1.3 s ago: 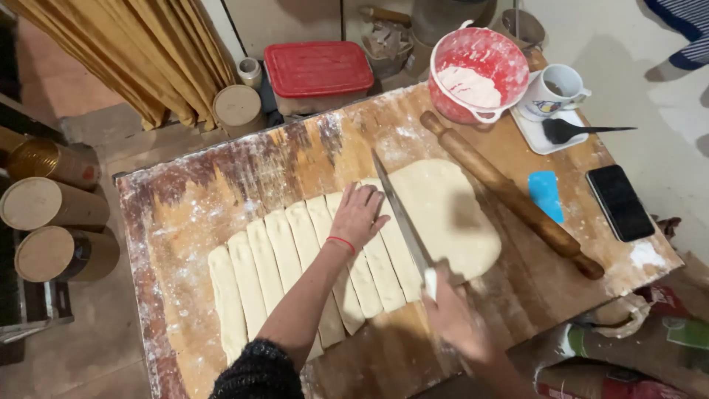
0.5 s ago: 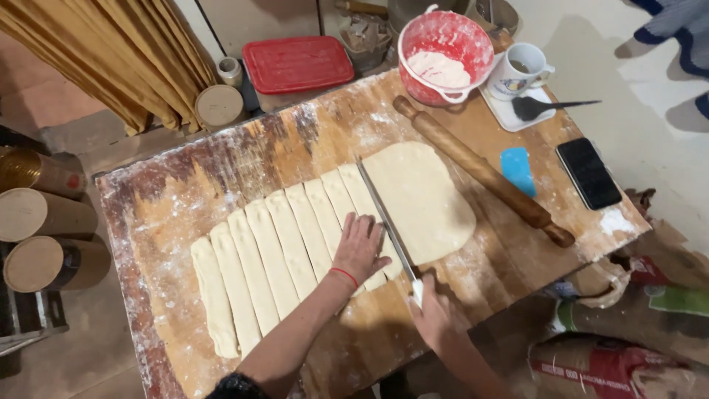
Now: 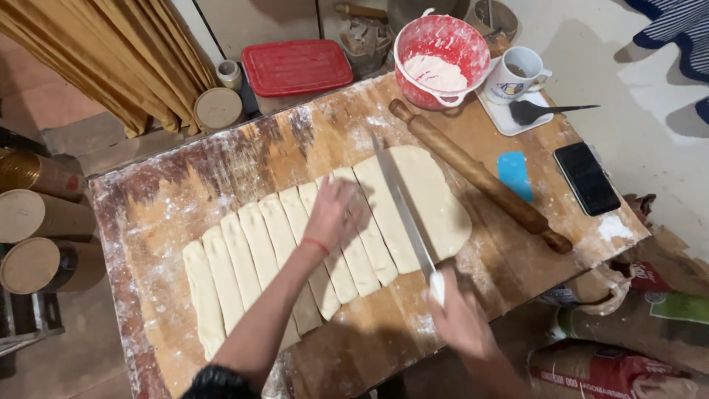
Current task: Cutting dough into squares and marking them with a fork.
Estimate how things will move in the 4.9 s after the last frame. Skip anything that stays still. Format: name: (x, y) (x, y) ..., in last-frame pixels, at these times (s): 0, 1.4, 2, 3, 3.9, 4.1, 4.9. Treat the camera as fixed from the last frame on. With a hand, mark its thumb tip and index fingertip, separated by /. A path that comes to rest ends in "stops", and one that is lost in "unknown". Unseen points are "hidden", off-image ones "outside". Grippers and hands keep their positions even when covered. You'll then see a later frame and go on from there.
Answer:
long knife with white handle: (411, 226) (395, 197) (401, 216) (425, 259) (420, 193) (413, 195) (401, 180)
left hand: (364, 207)/(365, 192) (382, 136)/(379, 127) (370, 200)/(365, 179) (411, 272)/(407, 246) (414, 118)/(414, 108) (420, 121)/(418, 114) (388, 160)/(381, 154)
right hand: (429, 292)/(434, 275) (406, 244)/(418, 225) (420, 267)/(431, 251) (446, 336)/(459, 312) (431, 234)/(442, 223) (428, 239)/(438, 229) (418, 238)/(432, 215)

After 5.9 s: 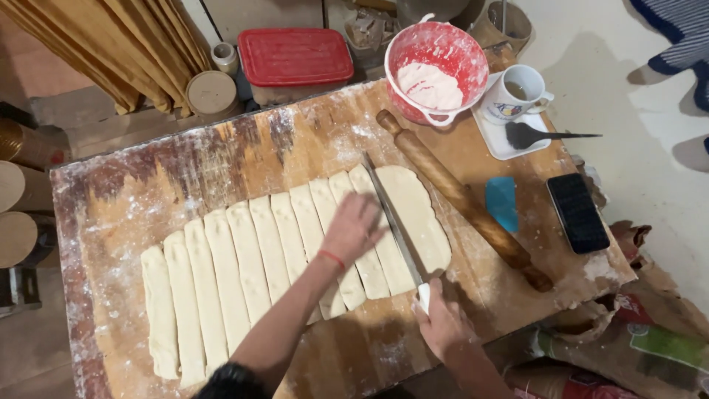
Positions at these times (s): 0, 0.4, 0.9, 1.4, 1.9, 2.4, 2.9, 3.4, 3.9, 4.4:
long knife with white handle: (400, 235) (404, 238) (401, 242) (401, 242) (420, 218) (421, 223) (419, 216) (417, 218) (412, 206) (420, 207)
left hand: (389, 229)/(376, 208) (401, 287)/(397, 254) (396, 289)/(399, 267) (393, 287)/(398, 263) (395, 233)/(401, 225) (409, 156)/(406, 142) (406, 169)/(392, 137) (406, 174)/(392, 143) (397, 212)/(385, 174) (395, 213)/(382, 174)
right hand: (419, 309)/(431, 291) (420, 310)/(436, 286) (414, 314)/(429, 291) (418, 315)/(428, 294) (436, 287)/(443, 273) (433, 282)/(444, 264) (431, 283)/(442, 258) (428, 277)/(445, 250) (429, 270)/(442, 252) (434, 269)/(442, 256)

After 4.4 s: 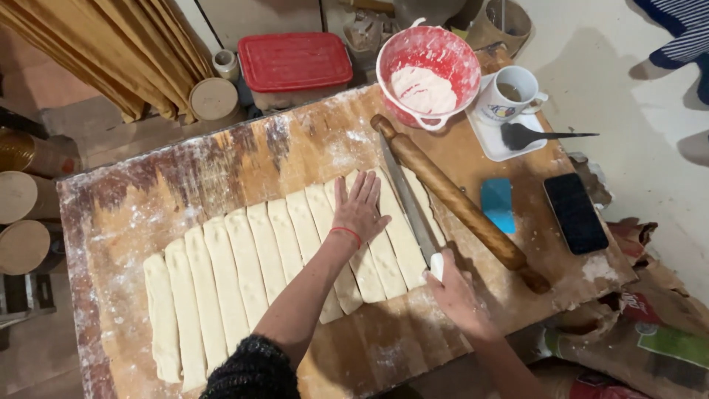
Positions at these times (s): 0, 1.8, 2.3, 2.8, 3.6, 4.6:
long knife with white handle: (413, 212) hidden hidden hidden (461, 237) (444, 299)
left hand: (389, 218)/(376, 179) (425, 206)/(423, 202) (439, 280)/(449, 250) (413, 274)/(415, 254) (384, 284)/(383, 264) (373, 380)/(369, 361)

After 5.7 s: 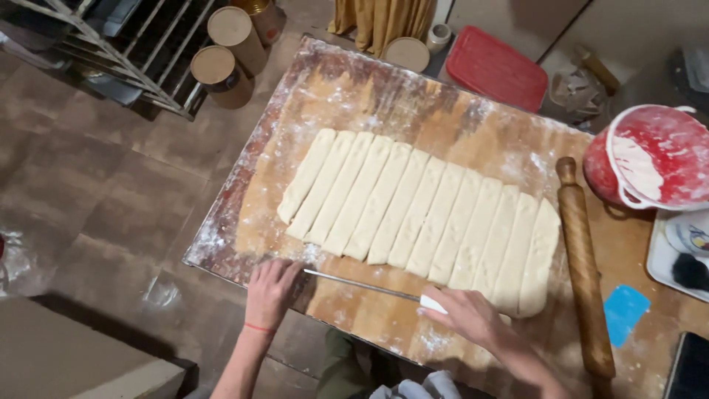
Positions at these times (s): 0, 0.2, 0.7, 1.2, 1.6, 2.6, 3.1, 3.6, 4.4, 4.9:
long knife with white handle: (382, 289) (374, 265) (344, 263) (391, 226) (395, 228) (337, 237) (331, 214) (335, 213) (319, 204) (357, 221)
left hand: (298, 280)/(303, 260) (286, 247)/(294, 231) (252, 233)/(246, 208) (275, 195)/(284, 185) (249, 221)/(238, 204) (223, 179)/(214, 153) (291, 152)/(289, 132) (292, 153)/(285, 137) (294, 234)/(295, 210) (294, 238)/(297, 211)
right hand: (426, 313)/(426, 290) (414, 287)/(416, 266) (399, 290)/(394, 275) (431, 268)/(441, 257) (435, 268)/(445, 256) (385, 260)/(390, 249) (363, 237)/(371, 227) (366, 233)/(377, 227) (361, 224)/(372, 218) (413, 253)/(416, 234)

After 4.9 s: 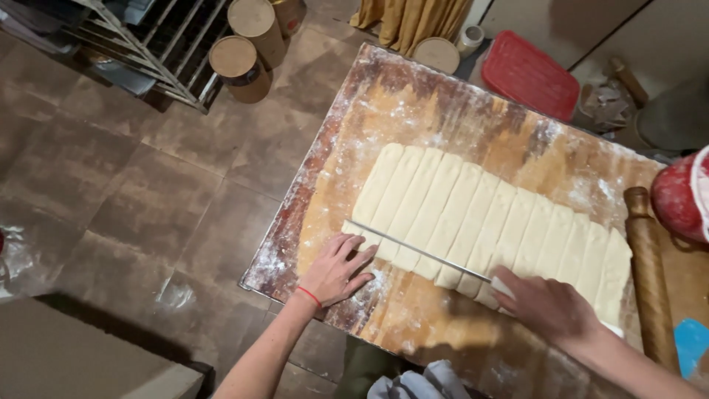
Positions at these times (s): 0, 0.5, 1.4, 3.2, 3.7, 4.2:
long knife with white handle: (434, 257) (502, 290) (503, 294) hidden hidden (596, 332)
wooden rolling pin: (652, 299) (652, 299) (652, 299) (597, 236) (457, 113) (463, 115)
left hand: (373, 277)/(375, 248) (427, 262)/(423, 238) (515, 263)/(510, 237) (577, 246)/(608, 239) (462, 131)/(480, 106) (469, 135)/(485, 101)
right hand: (503, 299)/(503, 278) (577, 334)/(570, 304) (557, 321)/(557, 305) unknown

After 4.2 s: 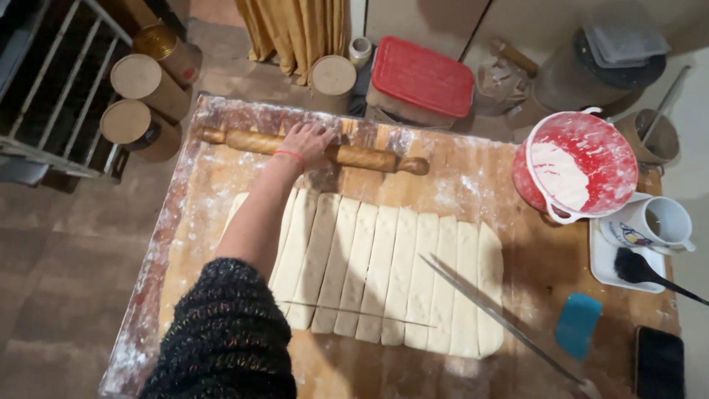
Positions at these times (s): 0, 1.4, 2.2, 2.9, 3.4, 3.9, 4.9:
long knife with white handle: (515, 330) (494, 345) (491, 339) (480, 337) (548, 349) (592, 331) (233, 308)
left hand: (329, 168)/(333, 131) (440, 318)/(444, 300) (459, 290)/(441, 263) outside/(507, 364) outside/(503, 363) outside/(485, 370) (175, 234)/(171, 225)
right hand: (613, 391)/(617, 370) (567, 377)/(558, 348) (550, 364)/(554, 341) (558, 373)/(553, 343) outside/(645, 371) (703, 385)/(696, 348) (270, 327)/(275, 311)

